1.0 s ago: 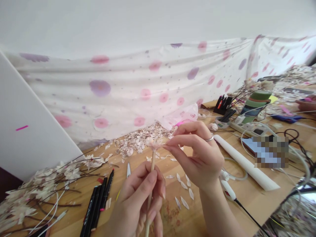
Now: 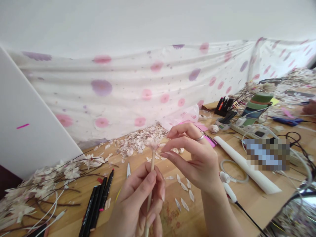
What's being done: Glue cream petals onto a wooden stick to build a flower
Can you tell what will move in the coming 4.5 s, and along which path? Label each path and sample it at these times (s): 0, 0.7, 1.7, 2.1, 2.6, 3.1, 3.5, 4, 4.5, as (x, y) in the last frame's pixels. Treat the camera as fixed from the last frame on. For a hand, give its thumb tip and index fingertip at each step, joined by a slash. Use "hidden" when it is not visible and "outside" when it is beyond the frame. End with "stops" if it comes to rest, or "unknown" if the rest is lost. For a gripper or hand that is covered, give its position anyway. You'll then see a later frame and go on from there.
wooden stick with cream petal flower: (153, 158) (154, 159) (154, 157) (157, 160) (158, 157) (146, 153) (142, 153) (130, 160) (134, 159)
left hand: (158, 171)/(161, 182) (156, 171)/(161, 180) (154, 173)/(162, 183) (161, 176)/(164, 187) (158, 170)/(167, 184) (151, 163)/(155, 168) (143, 158)/(152, 165) (129, 163)/(132, 160) (138, 162)/(145, 163)
right hand: (162, 149)/(164, 153) (162, 146)/(165, 147) (166, 148)/(170, 144) (160, 151)/(168, 140) (181, 146)/(173, 140) (205, 143)/(193, 149) (208, 140)/(205, 165) (193, 129)/(190, 150) (194, 131)/(191, 145)

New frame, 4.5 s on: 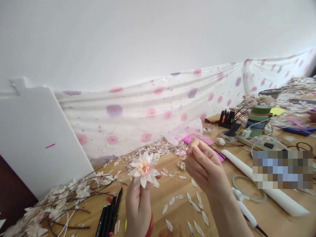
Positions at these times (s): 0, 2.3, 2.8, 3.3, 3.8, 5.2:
wooden stick with cream petal flower: (144, 172) (151, 176) (148, 183) (143, 180) (135, 178) (164, 179)
white and red glue gun: (238, 200) (238, 200) (238, 200) (238, 200) (238, 200) outside
left hand: (149, 175)/(154, 176) (151, 178)/(154, 180) (146, 178)/(150, 177) (142, 177)/(146, 178) (138, 180)/(135, 173) (156, 181)/(161, 191)

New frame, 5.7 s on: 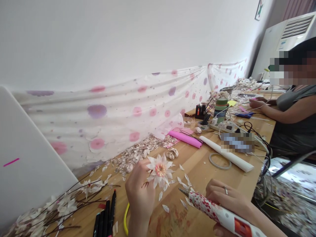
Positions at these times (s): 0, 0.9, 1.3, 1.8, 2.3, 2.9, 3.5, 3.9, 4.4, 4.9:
wooden stick with cream petal flower: (160, 171) (157, 170) (155, 172) (147, 175) (150, 163) (171, 167) (165, 168) (163, 166) (169, 171) (172, 173)
white and red glue gun: (225, 217) (217, 216) (214, 214) (224, 206) (236, 198) (231, 198) (243, 217) (250, 226) (234, 206) (229, 203)
left hand: (149, 168)/(158, 168) (146, 167)/(152, 169) (146, 167)/(153, 169) (147, 170)/(150, 164) (166, 169)/(160, 171) (184, 192)/(182, 188) (179, 175)/(172, 174) (172, 173)/(164, 174) (189, 194)/(169, 189) (193, 201)/(174, 195)
right hand: (214, 232)/(210, 211) (206, 218)/(214, 215) (205, 227)/(214, 215) (213, 213)/(207, 202) outside/(216, 201) (223, 217)/(220, 198) (239, 210)/(219, 210) (245, 214)/(223, 218) (223, 229)/(214, 200) (202, 217)/(220, 199)

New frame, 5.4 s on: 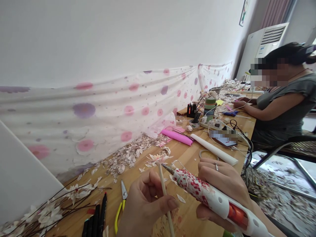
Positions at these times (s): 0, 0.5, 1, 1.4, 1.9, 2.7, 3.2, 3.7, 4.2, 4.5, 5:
wooden stick with cream petal flower: (160, 172) (162, 172) (160, 172) (158, 171) (142, 169) (129, 155) (102, 160) (99, 159) (100, 160) (96, 161) (97, 161)
white and red glue gun: (214, 199) (214, 197) (210, 194) (210, 192) (198, 161) (201, 164) stops
left hand: (181, 199)/(164, 192) (180, 197)/(163, 194) (176, 190)/(161, 190) (172, 194)/(160, 191) (151, 182)/(143, 183) (137, 160)/(134, 165) (102, 168)/(112, 166) (97, 170)/(107, 169) (100, 167)/(107, 170) (98, 167)/(102, 172) (97, 167)/(101, 173)
right hand: (196, 215)/(207, 195) (199, 217)/(205, 195) (196, 210)/(206, 194) (189, 204)/(201, 193) (188, 162)/(189, 166) (231, 174)/(227, 176) (207, 179)/(209, 183) (198, 179)/(188, 196) (192, 173)/(188, 178) (193, 173)/(181, 163) (184, 175)/(190, 192)

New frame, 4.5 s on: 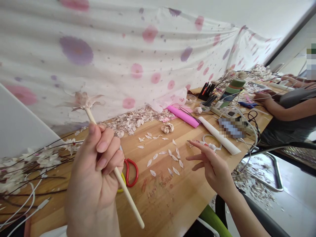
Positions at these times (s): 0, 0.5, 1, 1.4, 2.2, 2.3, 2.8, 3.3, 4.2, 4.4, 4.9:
wooden stick with cream petal flower: (91, 118) (93, 118) (92, 118) (93, 118) (102, 119) (101, 118) (106, 118) (105, 118) (105, 121) (109, 117) (144, 124)
cream petal: (149, 163) (149, 163) (149, 163) (148, 162) (159, 168) (159, 168) (159, 168) (159, 168) (158, 160) (177, 119) hidden
left hand: (94, 126)/(101, 134) (93, 126)/(99, 135) (97, 126)/(98, 136) (97, 127)/(99, 135) (106, 125)/(110, 134) (106, 125)/(110, 133) (109, 124)/(111, 133) (109, 125)/(108, 132) (111, 130)/(109, 135) (115, 125)/(116, 133) (150, 124)/(154, 129)
right hand: (202, 155)/(191, 143) (196, 156)/(193, 171) (154, 160)/(152, 159) (147, 169)/(146, 163) (154, 135)/(154, 131) (155, 133)/(155, 129) (159, 129)/(157, 126) (157, 140)/(156, 136) (148, 160)/(151, 158) (156, 137)/(153, 132) (170, 117)/(173, 119)

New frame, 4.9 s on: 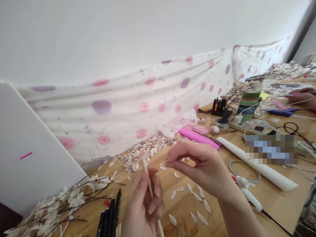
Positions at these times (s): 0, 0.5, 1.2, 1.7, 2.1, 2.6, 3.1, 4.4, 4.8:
wooden stick with cream petal flower: (146, 168) (158, 168) (160, 168) (162, 168) (162, 169) (162, 169) (162, 169) (124, 174) (158, 174)
left hand: (150, 170)/(157, 171) (162, 174)/(171, 181) (167, 172)/(171, 181) (170, 174)/(173, 184) (169, 175)/(174, 181) (167, 174)/(173, 180) (164, 175)/(172, 182) (145, 179)/(139, 175) (160, 189)/(169, 193)
right hand: (166, 162)/(167, 165) (166, 157)/(165, 158) (168, 156)/(166, 150) (169, 155)/(168, 147) (170, 154)/(168, 145) (171, 154)/(167, 145) (174, 155)/(174, 138) (176, 151)/(166, 167) (158, 171)/(162, 181)

